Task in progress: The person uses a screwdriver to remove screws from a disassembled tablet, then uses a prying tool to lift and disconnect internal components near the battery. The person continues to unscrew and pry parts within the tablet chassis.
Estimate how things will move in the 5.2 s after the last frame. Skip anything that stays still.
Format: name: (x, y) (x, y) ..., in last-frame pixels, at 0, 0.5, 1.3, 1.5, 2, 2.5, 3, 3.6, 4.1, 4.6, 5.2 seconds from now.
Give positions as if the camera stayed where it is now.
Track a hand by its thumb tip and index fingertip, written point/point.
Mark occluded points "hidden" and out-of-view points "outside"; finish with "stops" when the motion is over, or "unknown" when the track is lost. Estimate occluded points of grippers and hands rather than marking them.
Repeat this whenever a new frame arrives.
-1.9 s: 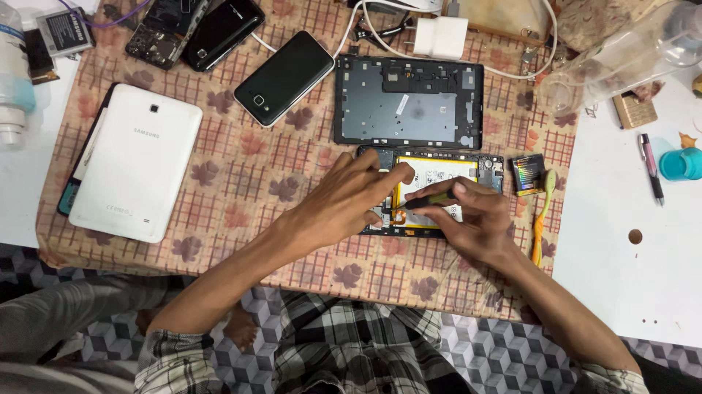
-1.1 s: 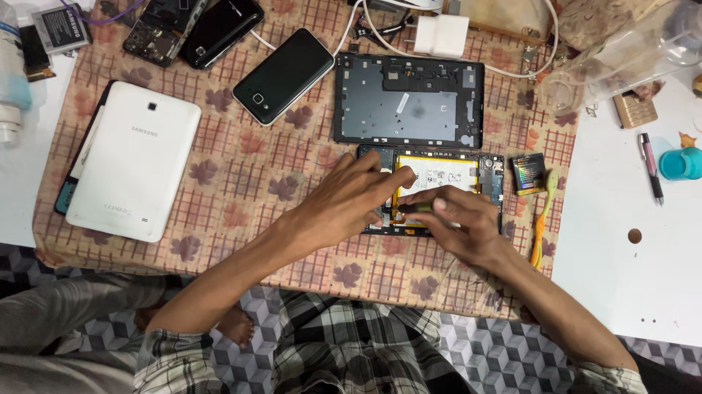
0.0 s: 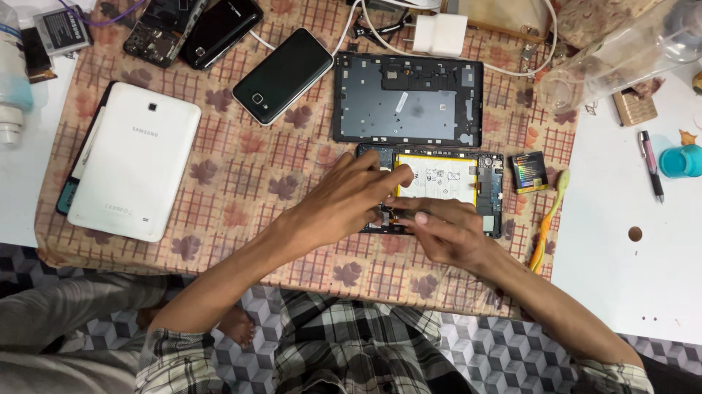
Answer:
left hand: (373, 215)/(405, 177) (369, 207)/(412, 166) (368, 213)/(413, 159) (369, 213)/(419, 158) (367, 212)/(417, 157) (382, 216)/(414, 152) (372, 206)/(423, 151) (381, 216)/(420, 152) (372, 208)/(425, 154) stops
right hand: (402, 221)/(415, 210) (408, 219)/(406, 221) (406, 214)/(416, 206) (393, 228)/(417, 206) (396, 215)/(412, 198) (383, 227)/(410, 218) (403, 227)/(423, 216) (386, 227)/(395, 228) (400, 227)/(419, 218) (410, 221)/(405, 226) (392, 233)/(415, 222)

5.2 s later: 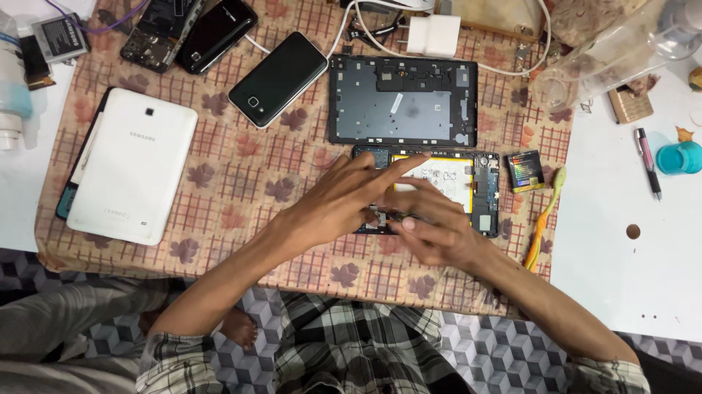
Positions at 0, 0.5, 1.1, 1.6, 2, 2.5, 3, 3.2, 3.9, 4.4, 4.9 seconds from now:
green and black screwdriver: (397, 219) (399, 218) (398, 220) (397, 218) (395, 218) (392, 219) (395, 214) (393, 209) (398, 208) (395, 212) (454, 167)
left hand: (364, 205)/(421, 158) (369, 209)/(416, 156) (371, 210)/(417, 157) (374, 211)/(419, 154) (381, 220)/(419, 154) (378, 214)/(417, 153) (368, 213)/(416, 155) (370, 214)/(417, 153) (372, 213)/(420, 154) (367, 215)/(416, 153) (368, 219)/(413, 151)
right hand: (389, 232)/(410, 220) (387, 225)/(402, 213) (395, 226)/(396, 216) (388, 225)/(396, 213) (388, 218)/(386, 215) (407, 218)/(407, 222) (402, 214)/(400, 207) (391, 222)/(408, 206) (387, 224)/(408, 201) (392, 214)/(404, 208) (435, 183)/(502, 152)

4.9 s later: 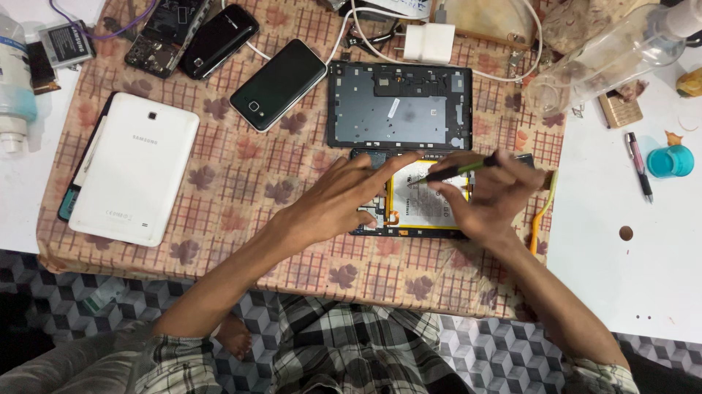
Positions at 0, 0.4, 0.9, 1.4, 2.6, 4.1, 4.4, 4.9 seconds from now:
green and black screwdriver: (451, 172) (464, 149) (469, 129) (435, 113) (481, 107) (479, 130) (461, 144) (455, 149)
left hand: (367, 225)/(411, 156) (369, 222)/(415, 162) (366, 222)/(411, 163) (366, 223)/(410, 162) (370, 226)/(407, 160) (403, 202)/(405, 161) (405, 198)/(401, 175) (406, 194)/(400, 181)
right hand: (433, 188)/(497, 156) (446, 158)/(508, 128) (450, 139)/(507, 103) (421, 127)/(468, 84) (467, 120)/(516, 85) (459, 144)/(527, 102) (444, 155)/(509, 107) (436, 161)/(497, 119)

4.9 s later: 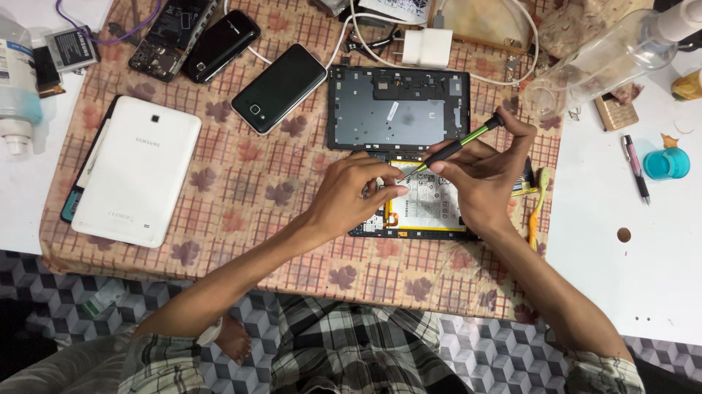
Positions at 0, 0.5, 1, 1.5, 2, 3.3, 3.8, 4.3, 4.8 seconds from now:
green and black screwdriver: (452, 149) (451, 150) (453, 151) (452, 154) (450, 158) (429, 170) (421, 176) (418, 178) (412, 184)
left hand: (404, 194)/(399, 181) (404, 193)/(399, 184) (401, 191)/(398, 186) (401, 193)/(397, 188) (400, 192)/(395, 188) (367, 226)/(376, 206) (372, 232)/(371, 216) stops
right hand: (434, 161)/(493, 119) (435, 162)/(495, 121) (436, 161)/(497, 122) (433, 166)/(494, 129) (432, 173)/(495, 133) (418, 182)/(465, 148) (410, 188)/(459, 155) (410, 187)/(452, 154) (402, 198)/(431, 167)

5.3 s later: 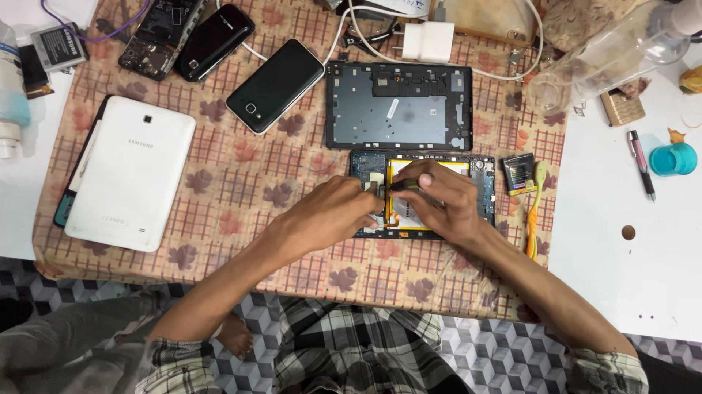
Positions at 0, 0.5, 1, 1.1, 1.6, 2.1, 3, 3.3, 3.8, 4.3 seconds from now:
green and black screwdriver: (408, 184) (396, 191) (418, 178) (414, 180) (412, 180) (411, 182) (432, 164) (444, 154) stops
left hand: (374, 228)/(377, 209) (370, 227)/(373, 211) (370, 229)/(372, 212) (372, 229)/(373, 210) (373, 228)/(374, 209) (373, 229)/(373, 211) (379, 195)/(385, 177) (396, 200)/(397, 178) (392, 189)/(393, 183) (392, 189)/(391, 183)
right hand: (393, 194)/(420, 177) (390, 198)/(405, 188) (407, 188)/(445, 166) (402, 190)/(441, 167) (402, 190)/(437, 168) (401, 190)/(436, 170) (416, 177)/(465, 142) (427, 163)/(484, 121) stops

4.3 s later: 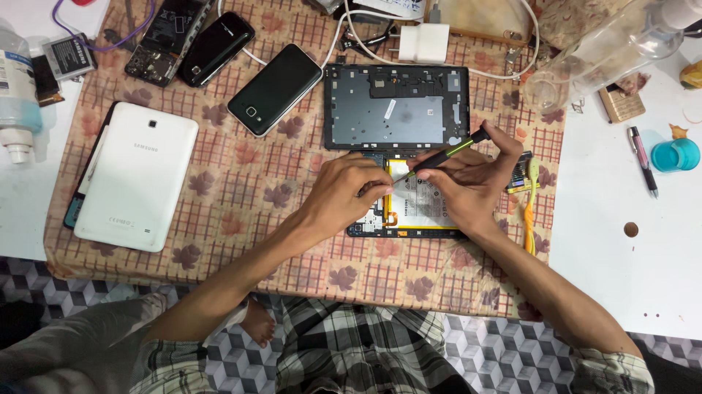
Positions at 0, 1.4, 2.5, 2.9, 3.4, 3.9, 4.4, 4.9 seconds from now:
green and black screwdriver: (440, 158) (441, 155) (413, 176) (409, 179) (393, 194) (397, 194) (393, 195) (392, 197)
left hand: (388, 191)/(388, 186) (385, 203)/(388, 196) (369, 221)/(369, 217) (357, 219)/(365, 220) (360, 219)/(365, 221) (374, 227)/(367, 224) (363, 220)/(365, 222) (359, 222)/(364, 222)
right hand: (424, 167)/(479, 127) (425, 167)/(482, 127) (406, 188)/(438, 161) (402, 191)/(429, 162) (394, 195)/(399, 193) (397, 200)/(405, 191) (390, 205)/(403, 196) (394, 200)/(397, 192)

